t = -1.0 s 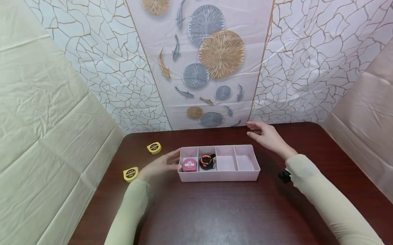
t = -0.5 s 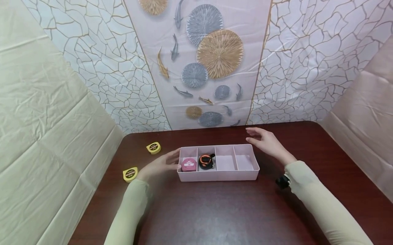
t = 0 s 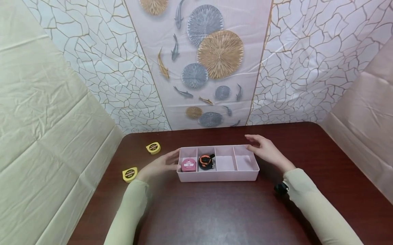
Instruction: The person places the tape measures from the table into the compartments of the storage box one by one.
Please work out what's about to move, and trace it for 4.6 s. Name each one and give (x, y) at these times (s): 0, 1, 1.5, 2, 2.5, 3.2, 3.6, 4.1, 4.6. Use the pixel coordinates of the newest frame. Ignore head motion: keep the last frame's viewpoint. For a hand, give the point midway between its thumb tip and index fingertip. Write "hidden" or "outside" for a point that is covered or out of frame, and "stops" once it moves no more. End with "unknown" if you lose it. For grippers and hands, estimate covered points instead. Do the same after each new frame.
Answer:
left hand: (185, 157) (185, 157) (185, 157) (185, 157) (184, 159) (171, 152) (165, 147) (157, 139) (157, 137)
right hand: (249, 141) (251, 148) stops

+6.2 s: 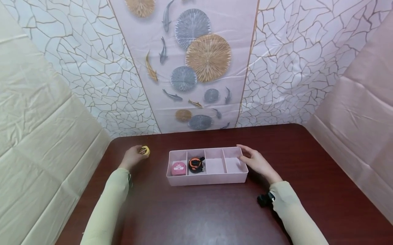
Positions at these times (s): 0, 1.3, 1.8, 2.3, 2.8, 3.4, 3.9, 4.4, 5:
yellow tape measure: (144, 151) (143, 152) (143, 152) (143, 152) (144, 152) (148, 146) (146, 134) (140, 120) (144, 116)
left hand: (150, 151) (149, 151) (149, 151) (149, 152) (150, 152) (154, 145) (152, 134) (146, 121) (150, 116)

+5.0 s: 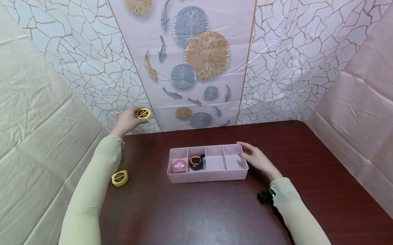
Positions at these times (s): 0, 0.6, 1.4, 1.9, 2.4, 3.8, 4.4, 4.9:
yellow tape measure: (144, 114) (160, 108) (187, 89) (204, 86) (215, 91) (222, 120) (218, 132) (216, 138)
left hand: (151, 115) (167, 109) (194, 91) (211, 89) (222, 94) (228, 122) (224, 133) (222, 140)

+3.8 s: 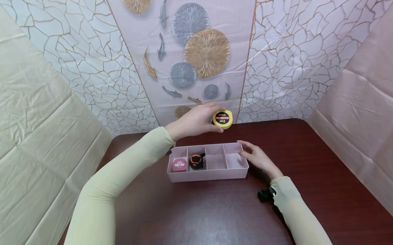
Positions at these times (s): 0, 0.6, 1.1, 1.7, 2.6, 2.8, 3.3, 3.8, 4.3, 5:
yellow tape measure: (222, 119) (218, 130) (216, 137) (216, 144) (217, 151) (217, 152) (217, 154) stops
left hand: (228, 120) (224, 132) (222, 139) (221, 146) (223, 152) (223, 153) (223, 154) stops

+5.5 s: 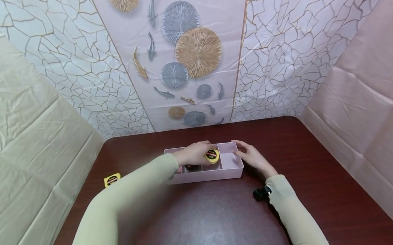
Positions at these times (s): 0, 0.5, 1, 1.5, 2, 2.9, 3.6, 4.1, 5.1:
left hand: (218, 155) (217, 154) (216, 154) (214, 151) (210, 145) (181, 141) (159, 137) (141, 135) (119, 150)

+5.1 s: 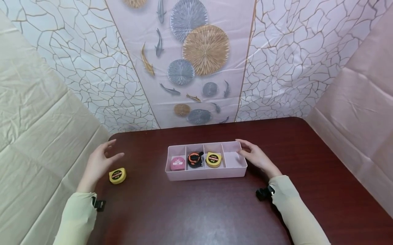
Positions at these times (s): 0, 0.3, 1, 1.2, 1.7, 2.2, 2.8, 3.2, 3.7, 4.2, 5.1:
yellow tape measure: (117, 176) (117, 176) (117, 176) (117, 176) (118, 175) (118, 175) (117, 173) (117, 169) (116, 159) (113, 151) (103, 140)
left hand: (124, 145) (123, 153) (128, 166) (128, 168) (127, 172) (127, 174) (127, 172) (126, 168) (125, 158) (122, 150) (113, 138)

